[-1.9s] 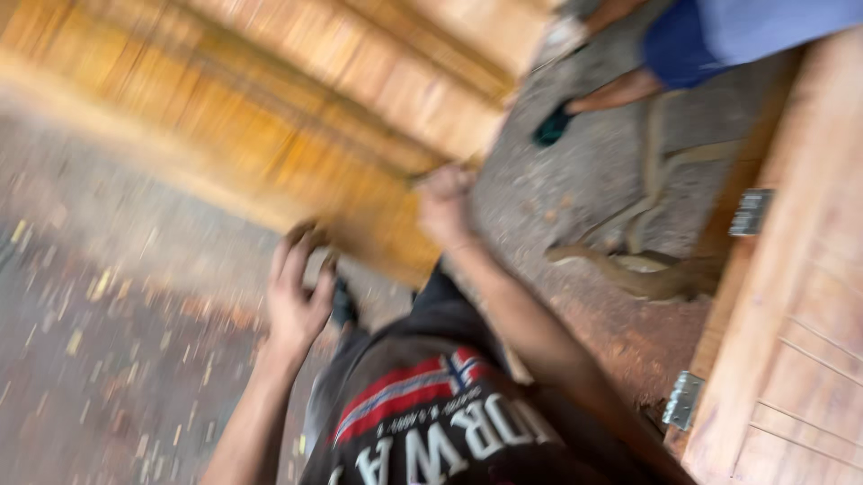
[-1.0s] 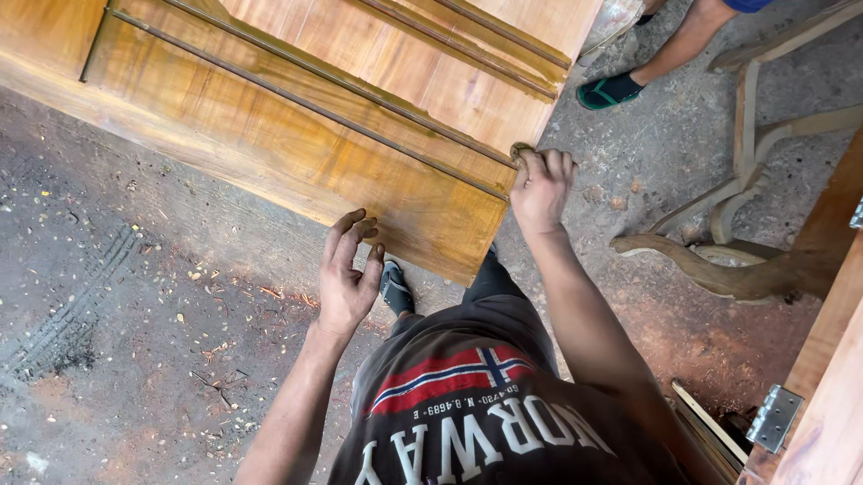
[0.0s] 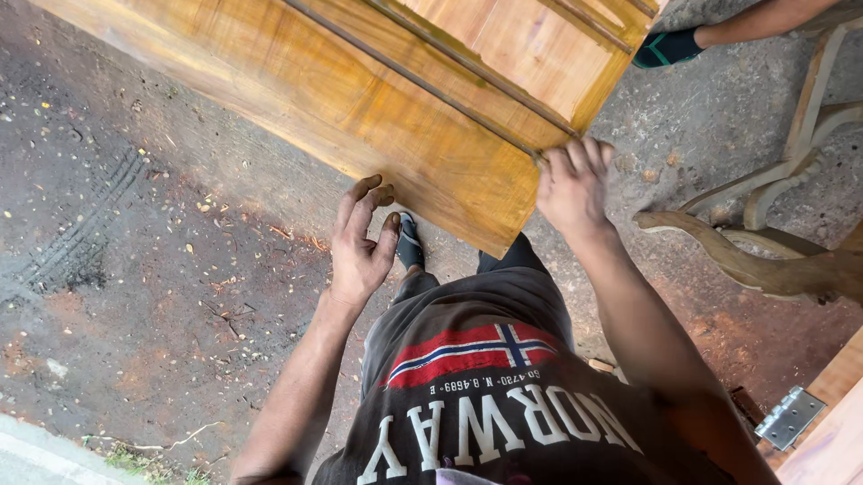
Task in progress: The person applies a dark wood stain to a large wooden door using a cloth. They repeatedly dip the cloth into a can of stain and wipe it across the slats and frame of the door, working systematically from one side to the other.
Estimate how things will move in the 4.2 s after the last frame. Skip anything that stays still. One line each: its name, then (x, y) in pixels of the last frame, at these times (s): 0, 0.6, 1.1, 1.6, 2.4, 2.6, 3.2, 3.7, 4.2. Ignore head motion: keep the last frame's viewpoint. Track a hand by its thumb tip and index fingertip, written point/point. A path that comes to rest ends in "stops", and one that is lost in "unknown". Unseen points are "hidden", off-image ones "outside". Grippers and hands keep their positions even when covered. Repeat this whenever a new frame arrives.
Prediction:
stain-soaked cloth: (560, 148) (543, 140) outside outside outside outside outside outside outside
left hand: (391, 216)/(387, 188) (269, 257)/(253, 228) (88, 222)/(52, 196) outside outside outside outside outside outside
right hand: (549, 169)/(549, 163) (538, 154)/(542, 154) (319, 2)/outside outside outside outside outside outside outside

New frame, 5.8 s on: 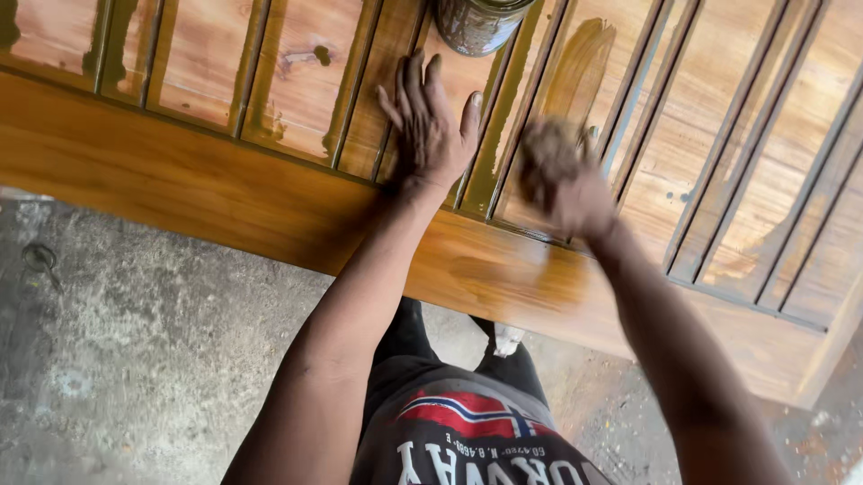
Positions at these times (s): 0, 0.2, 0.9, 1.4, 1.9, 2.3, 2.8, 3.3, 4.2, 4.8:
stain-soaked cloth: (547, 143) (559, 50) (555, 71) (553, 85) (537, 159) (557, 44) (560, 179) (548, 217) (599, 178) (585, 171)
right hand: (548, 163)/(546, 118) (547, 91)/(546, 49) outside (538, 147)/(519, 119) (520, 184)/(513, 162) (548, 83)/(549, 82) (571, 198)/(561, 180) (562, 221)/(559, 211) (601, 184)/(602, 146) (571, 187)/(592, 137)

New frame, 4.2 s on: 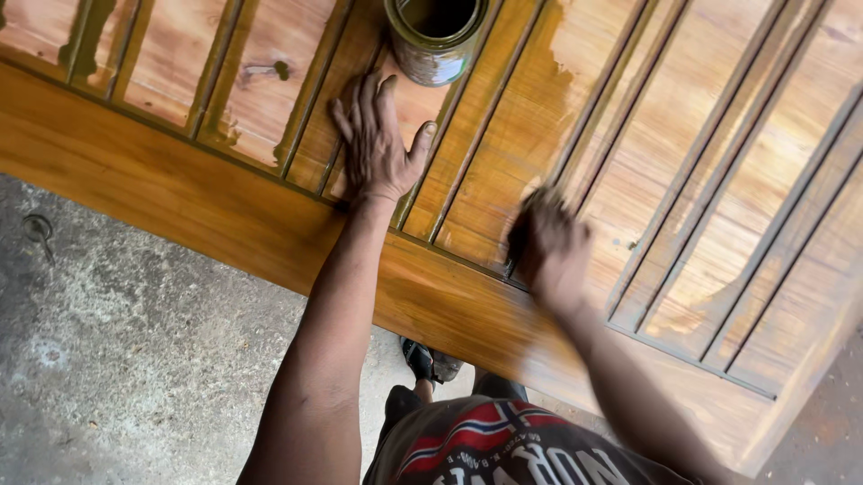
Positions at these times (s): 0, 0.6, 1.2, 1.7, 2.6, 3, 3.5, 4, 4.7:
stain-soaked cloth: (537, 216) (524, 207) outside outside (554, 6) outside outside outside outside
right hand: (539, 222)/(539, 185) (511, 222)/(531, 175) outside outside (537, 36)/outside outside outside outside outside

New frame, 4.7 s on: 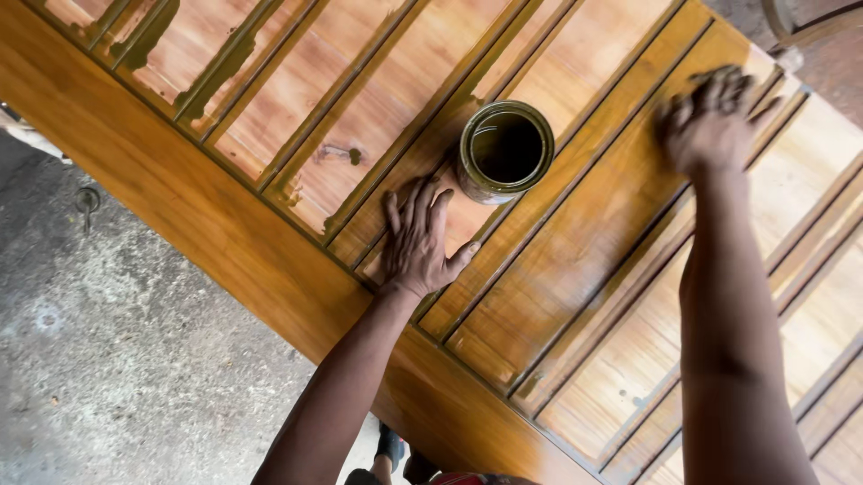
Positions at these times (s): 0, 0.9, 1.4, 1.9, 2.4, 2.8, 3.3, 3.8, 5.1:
stain-soaked cloth: (712, 89) (663, 140) (619, 173) (594, 260) (579, 200) (576, 228) (709, 158) (727, 176) (540, 393)
left hand: (476, 242)/(448, 190) (475, 241)/(443, 190) (475, 247)/(443, 196) (476, 243)/(445, 192) (478, 239)/(446, 190) (477, 240)/(445, 188) (476, 239)/(444, 190) (476, 240)/(443, 187) (389, 376)/(361, 305)
right hand: (693, 82)/(726, 52) (643, 148)/(677, 109) (586, 222)/(600, 173) (555, 283)/(587, 234) (538, 231)/(564, 187) (547, 248)/(584, 208) (683, 157)/(721, 126) (694, 184)/(730, 153) (509, 457)/(529, 411)

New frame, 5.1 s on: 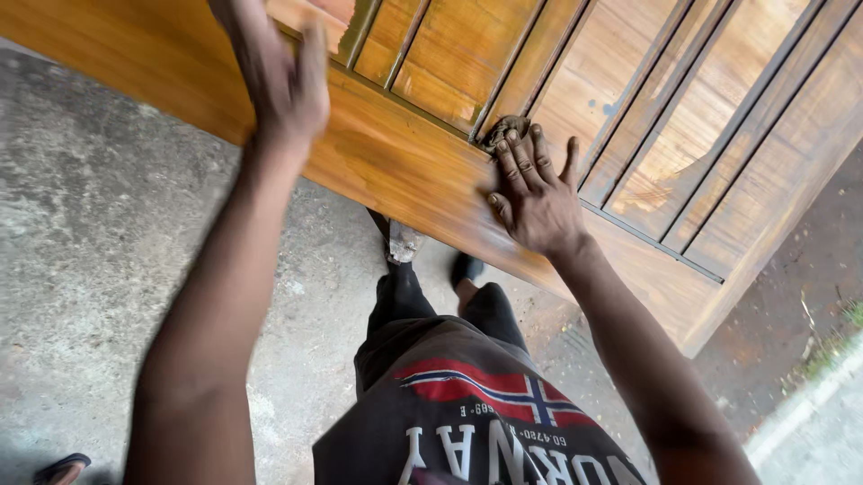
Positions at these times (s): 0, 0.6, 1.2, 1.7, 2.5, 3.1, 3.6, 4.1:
stain-soaked cloth: (508, 135) (514, 146) (527, 125) (550, 101) (451, 25) (575, 210) (688, 254) (752, 253)
left hand: (323, 57)/outside (409, 353)/(368, 341) (396, 325)/(358, 306) (354, 303)/(320, 282) (333, 316)/(306, 300) (354, 298)/(330, 281) (467, 329)/(451, 313) (671, 357)/(661, 341)
right hand: (486, 202)/(500, 150) (558, 132)/(559, 113) (537, 127)/(536, 121) (533, 106)/(539, 115) (433, 89)/(419, 70) (562, 201)/(563, 191) (672, 265)/(678, 256) (753, 253)/(751, 245)

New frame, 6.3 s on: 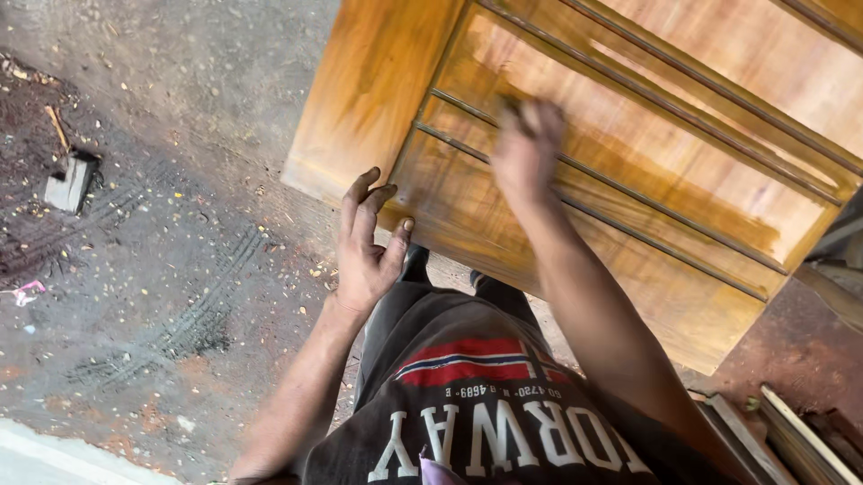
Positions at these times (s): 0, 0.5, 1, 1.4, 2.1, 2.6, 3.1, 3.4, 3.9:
stain-soaked cloth: (518, 110) (656, 161) (702, 171) (575, 63) (728, 158) (607, 69) (584, 39) (512, 11) (631, 69)
left hand: (406, 221)/(390, 188) (351, 213)/(335, 182) (347, 191)/(332, 158) (346, 185)/(333, 153) (381, 178)/(368, 142) (386, 187)/(370, 153) (359, 192)/(339, 161) (357, 201)/(336, 170) (362, 188)/(348, 155)
right hand: (521, 126)/(513, 107) (608, 154)/(619, 118) (630, 175)/(658, 148) (540, 119)/(559, 81) (641, 170)/(686, 143) (556, 114)/(572, 61) (580, 53)/(571, 51) (529, 20)/(521, 17) (633, 85)/(626, 72)

